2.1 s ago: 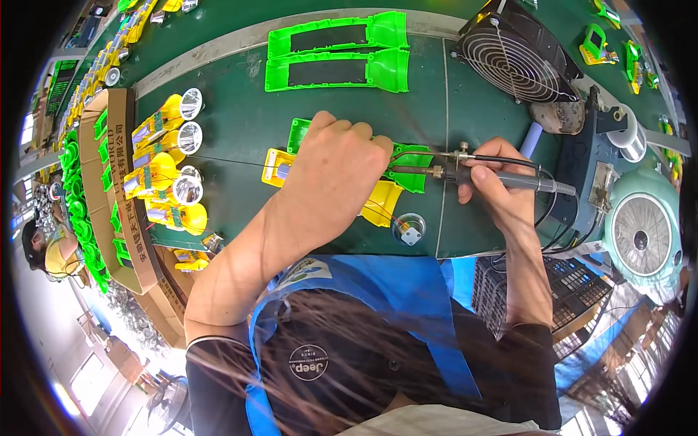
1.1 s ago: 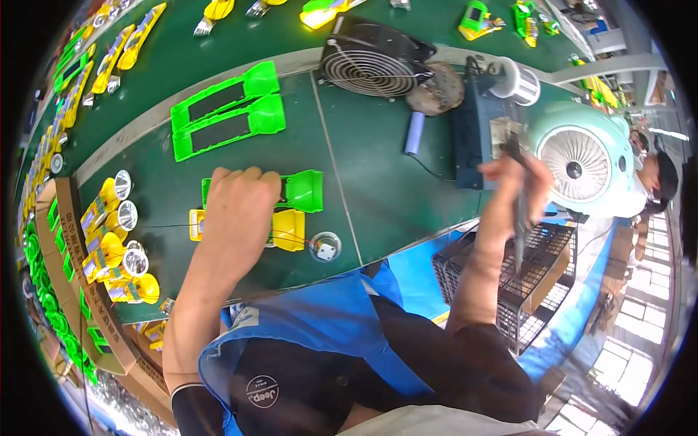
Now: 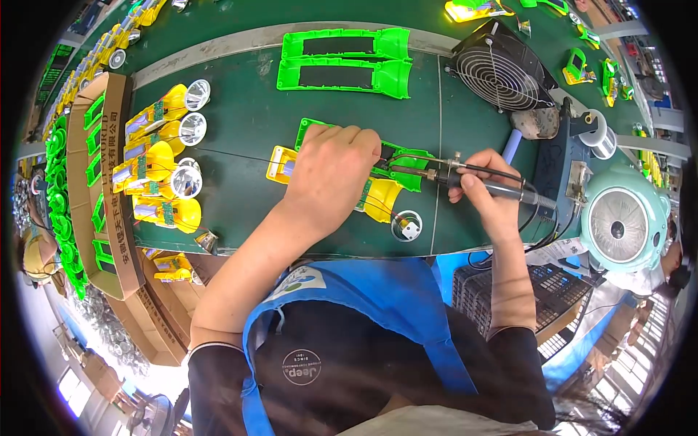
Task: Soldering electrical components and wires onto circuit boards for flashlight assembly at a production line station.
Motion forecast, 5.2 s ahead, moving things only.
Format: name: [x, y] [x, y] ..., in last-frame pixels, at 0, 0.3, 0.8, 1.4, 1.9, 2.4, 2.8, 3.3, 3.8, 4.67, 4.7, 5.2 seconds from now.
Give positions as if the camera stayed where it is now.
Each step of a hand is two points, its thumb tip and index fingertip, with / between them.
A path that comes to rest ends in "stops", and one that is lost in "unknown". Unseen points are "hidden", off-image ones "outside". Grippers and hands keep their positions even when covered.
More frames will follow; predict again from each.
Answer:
soldering iron with solder feed tube: [480, 184] [522, 184] [508, 183] [480, 176] [492, 179] [447, 188] [447, 187] [452, 183] [452, 181] [465, 177] [466, 174] [466, 206]
green flashlight shell with solar panel: [382, 160] [386, 160] [384, 160] [393, 164] [391, 163] [390, 160] [391, 160] [387, 161] [376, 154] [361, 150] stops
yellow flashlight body with circuit board: [364, 193] [364, 193] [364, 193] [364, 193] [364, 193] [364, 193] [364, 193] [364, 193] [364, 193] [364, 193] [364, 193] [342, 197]
left hand: [370, 154]/[367, 154] [373, 157]/[373, 160] [367, 161]/[371, 160] [368, 165]/[371, 162] [371, 163]/[372, 162] [371, 161]/[371, 161] [370, 160]/[370, 160] [369, 163]/[372, 159] [360, 178]/[376, 171] [234, 177]/[232, 159] [227, 171]/[227, 146] [323, 202]/[329, 197]
right hand: [462, 173]/[464, 170] [538, 191]/[532, 180] [521, 179]/[513, 172] [464, 166]/[462, 164] [498, 173]/[492, 166] [429, 197]/[447, 170] [435, 198]/[446, 169] [438, 193]/[449, 166] [444, 187]/[453, 162] [459, 188]/[468, 163] [463, 185]/[471, 162] [467, 196]/[461, 189]

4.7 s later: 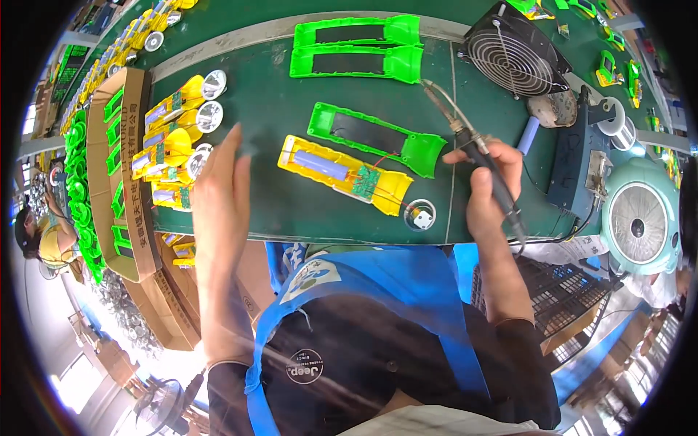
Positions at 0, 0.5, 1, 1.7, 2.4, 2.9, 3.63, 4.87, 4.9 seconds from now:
soldering iron with solder feed tube: [480, 159] [480, 193] [468, 186] [464, 191] [467, 194] [491, 173] [490, 158] [519, 163] [519, 162]
green flashlight shell with solar panel: [374, 137] [374, 137] [374, 137] [374, 137] [374, 137] [374, 137] [408, 153] [352, 157] [352, 167]
yellow flashlight body with circuit board: [345, 175] [356, 178] [364, 181] [368, 181] [370, 182] [361, 182] outside stops
left hand: [242, 156]/[242, 132] [336, 185]/[340, 180] [345, 184]/[346, 180] [346, 180]/[345, 179] [348, 181]/[346, 180] [338, 184]/[344, 184] [398, 158]/[388, 159] [310, 179]/[314, 150] [308, 190]/[312, 158]
right hand: [476, 170]/[484, 148] [481, 182]/[476, 176] [460, 175]/[457, 172] [454, 181]/[453, 176] [459, 191]/[459, 182] [508, 175]/[496, 163] [508, 164]/[495, 148] [539, 172]/[527, 155] [539, 171]/[527, 154]

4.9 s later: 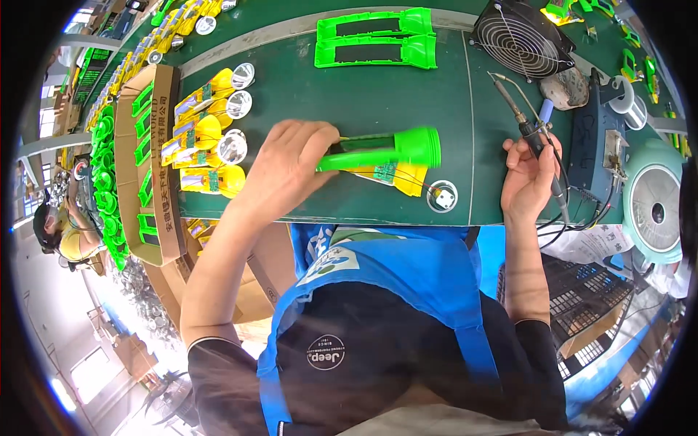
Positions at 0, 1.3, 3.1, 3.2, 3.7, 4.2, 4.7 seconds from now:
soldering iron with solder feed tube: [534, 142] [462, 133] hidden [463, 101] [463, 127] [457, 121] [558, 137]
green flashlight shell with solar panel: [373, 150] outside stops
green flashlight shell with solar panel: [375, 52] [409, 108] [430, 99] [397, 100] [426, 103] [420, 95] [398, 61]
yellow flashlight body with circuit board: hidden outside [229, 267] [233, 293] [229, 282] [221, 259] [221, 259]
yellow flashlight body with circuit board: hidden outside outside outside outside outside [375, 111]
left hand: [331, 172]/[335, 139] outside [236, 262]/[225, 273] [234, 290]/[226, 294] outside outside [330, 141]/[338, 105]
right hand: [554, 149]/[541, 134] [445, 140]/[452, 115] [505, 108]/[513, 89] [451, 111]/[457, 90] [447, 142]/[458, 116] [438, 128]/[448, 106] [543, 155]/[570, 137]

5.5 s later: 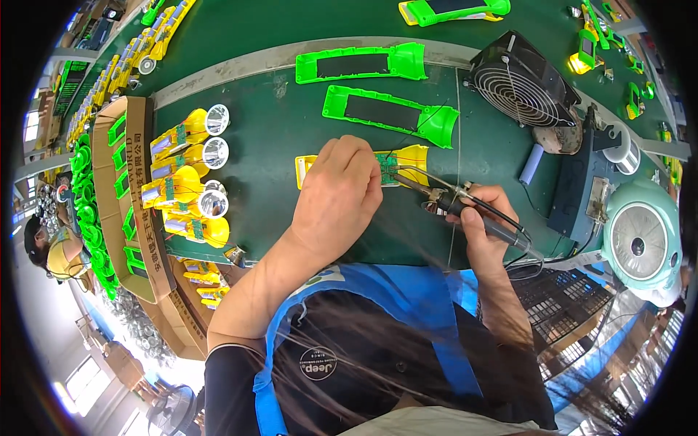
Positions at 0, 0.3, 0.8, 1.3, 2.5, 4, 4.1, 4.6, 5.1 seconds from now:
soldering iron with solder feed tube: [471, 216] [467, 217] [474, 210] [494, 175] [487, 181] [479, 194] [473, 193] [466, 191] [498, 191]
yellow flashlight body with circuit board: [377, 169] [379, 170] [379, 170] [380, 170] [352, 211] stops
left hand: [368, 175]/[372, 171] [370, 175]/[372, 171] [371, 177]/[370, 172] [369, 175]/[371, 171] [360, 170]/[360, 170] [359, 163]/[358, 167] stops
right hand: [462, 206]/[467, 198] [457, 210]/[465, 201] [470, 209]/[476, 198] [492, 180]/[502, 162] [474, 166]/[471, 164] [468, 185]/[468, 177] [459, 185]/[462, 175] [447, 187]/[451, 177] [498, 184]/[492, 175]

